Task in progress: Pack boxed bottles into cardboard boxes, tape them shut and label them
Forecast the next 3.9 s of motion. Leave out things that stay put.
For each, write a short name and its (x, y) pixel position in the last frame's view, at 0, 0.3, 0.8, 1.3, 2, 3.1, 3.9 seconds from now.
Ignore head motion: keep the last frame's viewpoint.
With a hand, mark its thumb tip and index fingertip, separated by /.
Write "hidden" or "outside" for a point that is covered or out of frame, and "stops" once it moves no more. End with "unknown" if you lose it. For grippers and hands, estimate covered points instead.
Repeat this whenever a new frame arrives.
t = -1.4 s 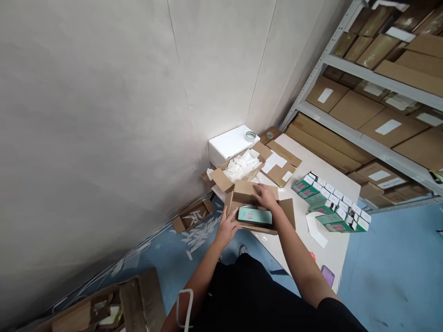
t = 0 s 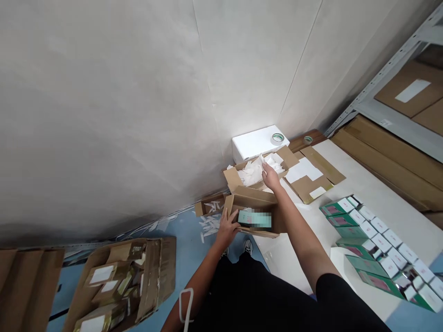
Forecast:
small cardboard shipping box: (255, 213) (256, 214) (269, 221) (288, 229) (298, 231) (296, 232) (297, 227)
green boxed bottle: (255, 219) (253, 220) (259, 226) (290, 239) (305, 236) (303, 235) hidden
small white plastic packet: (264, 166) (276, 174) (269, 221) (298, 227) (298, 227) (298, 227) hidden
left hand: (239, 228)/(239, 228) (238, 227)/(238, 228) (245, 230)/(247, 231) (270, 236)/(271, 236) (284, 225)/(288, 225) (275, 230)/(288, 224) (287, 212)/(296, 201)
right hand: (263, 172)/(261, 162) (272, 185)/(270, 176) (273, 234)/(271, 226) (310, 250)/(310, 238) (328, 262)/(331, 253) (302, 257)/(317, 259) (308, 253)/(318, 262)

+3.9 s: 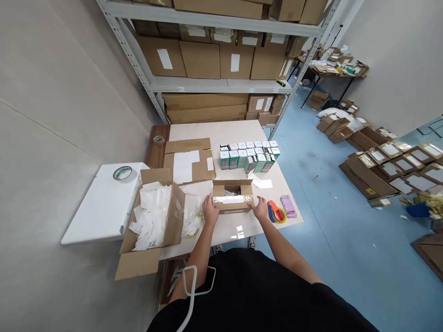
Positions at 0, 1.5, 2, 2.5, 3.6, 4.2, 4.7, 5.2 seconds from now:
small cardboard shipping box: (233, 197) (242, 200) stops
orange and blue tape dispenser: (276, 212) (276, 210) (275, 210) (257, 188) (249, 195) (248, 194) (249, 195) (244, 193)
left hand: (216, 204)/(210, 191) (246, 206)/(237, 195) (247, 206)/(237, 195) (246, 208)/(238, 195) (246, 191)/(246, 190) (234, 189)/(236, 190) (213, 194)/(215, 194) (215, 202)/(216, 202)
right hand: (249, 202)/(256, 197) (268, 215)/(272, 210) (273, 215)/(275, 211) (255, 197)/(256, 189) (248, 201)/(246, 195) (246, 198)/(251, 196) (248, 198)/(251, 195) (242, 197)/(248, 195)

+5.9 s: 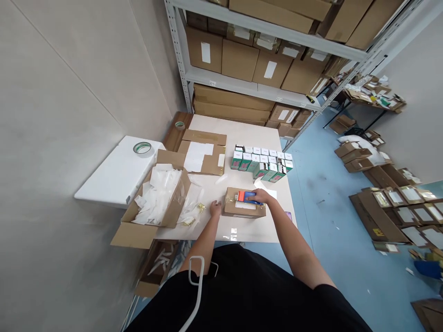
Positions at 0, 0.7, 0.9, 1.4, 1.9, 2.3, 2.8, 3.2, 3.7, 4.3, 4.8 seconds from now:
small cardboard shipping box: (244, 203) (246, 203) (246, 202) (246, 202) (241, 201) (234, 199) (226, 197) (224, 201) (240, 202) stops
orange and blue tape dispenser: (247, 196) (258, 199) (260, 198) (278, 202) (274, 204) (263, 201) (231, 193) (224, 192) (238, 195) (250, 195) (272, 197)
right hand: (246, 198)/(251, 199) (254, 199)/(260, 197) (258, 199)/(265, 198) (274, 202)/(280, 201) (273, 203)/(280, 206) (263, 199)/(269, 203) (229, 190)/(237, 194) (221, 191)/(230, 187) (235, 195)/(244, 189) (248, 195)/(257, 193) (269, 196)/(277, 197)

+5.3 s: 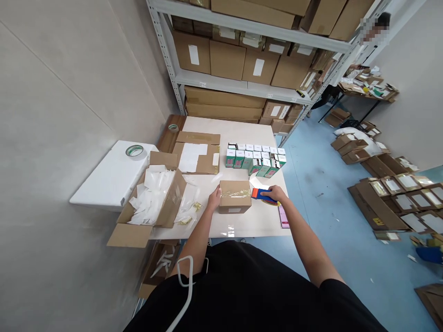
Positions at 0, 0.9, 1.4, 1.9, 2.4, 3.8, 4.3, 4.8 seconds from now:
small cardboard shipping box: (235, 196) (221, 198) (230, 199) (233, 202) (233, 202) (234, 201) (233, 201) (222, 199)
orange and blue tape dispenser: (262, 195) (233, 192) (231, 192) (224, 197) (236, 196) (261, 202) (268, 203) (249, 198)
left hand: (220, 188)/(219, 185) (199, 193)/(205, 194) (212, 187)/(214, 186) (215, 193)/(219, 193) (215, 194)/(217, 195) (216, 194)/(215, 197) (215, 194)/(214, 198) (200, 194)/(201, 195)
right hand: (261, 194)/(268, 196) (232, 191)/(240, 194) (230, 190)/(238, 193) (220, 196)/(230, 194) (232, 197)/(240, 193) (260, 202)/(267, 201) (267, 202)/(274, 203) (249, 196)/(256, 199)

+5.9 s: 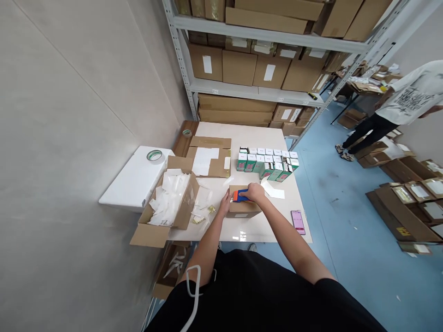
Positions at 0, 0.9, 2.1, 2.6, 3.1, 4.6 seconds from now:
small cardboard shipping box: hidden (241, 202) (240, 203) (242, 201) (243, 201) (248, 192)
orange and blue tape dispenser: (242, 196) (265, 199) (279, 213) (280, 217) (276, 220) (276, 220)
right hand: (238, 196)/(248, 191) (265, 196)/(273, 197) (277, 209)/(282, 209) (276, 214)/(276, 214) unknown

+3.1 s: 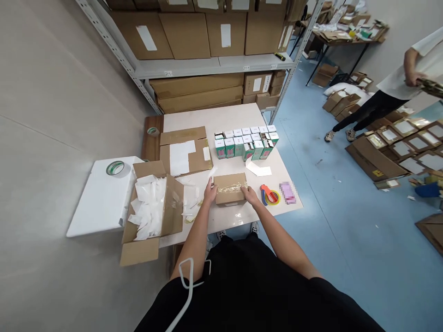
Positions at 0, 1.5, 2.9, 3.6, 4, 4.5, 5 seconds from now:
small cardboard shipping box: (230, 189) (232, 180) stops
white shipping label: (251, 165) (249, 162) (261, 167) (269, 167) (244, 156) (235, 159) (233, 163)
left hand: (217, 183)/(213, 177) (235, 191)/(226, 186) (265, 171)/(263, 171) (272, 165)/(269, 164) (250, 158)/(246, 158) (240, 161)/(236, 162) (236, 164)/(232, 165)

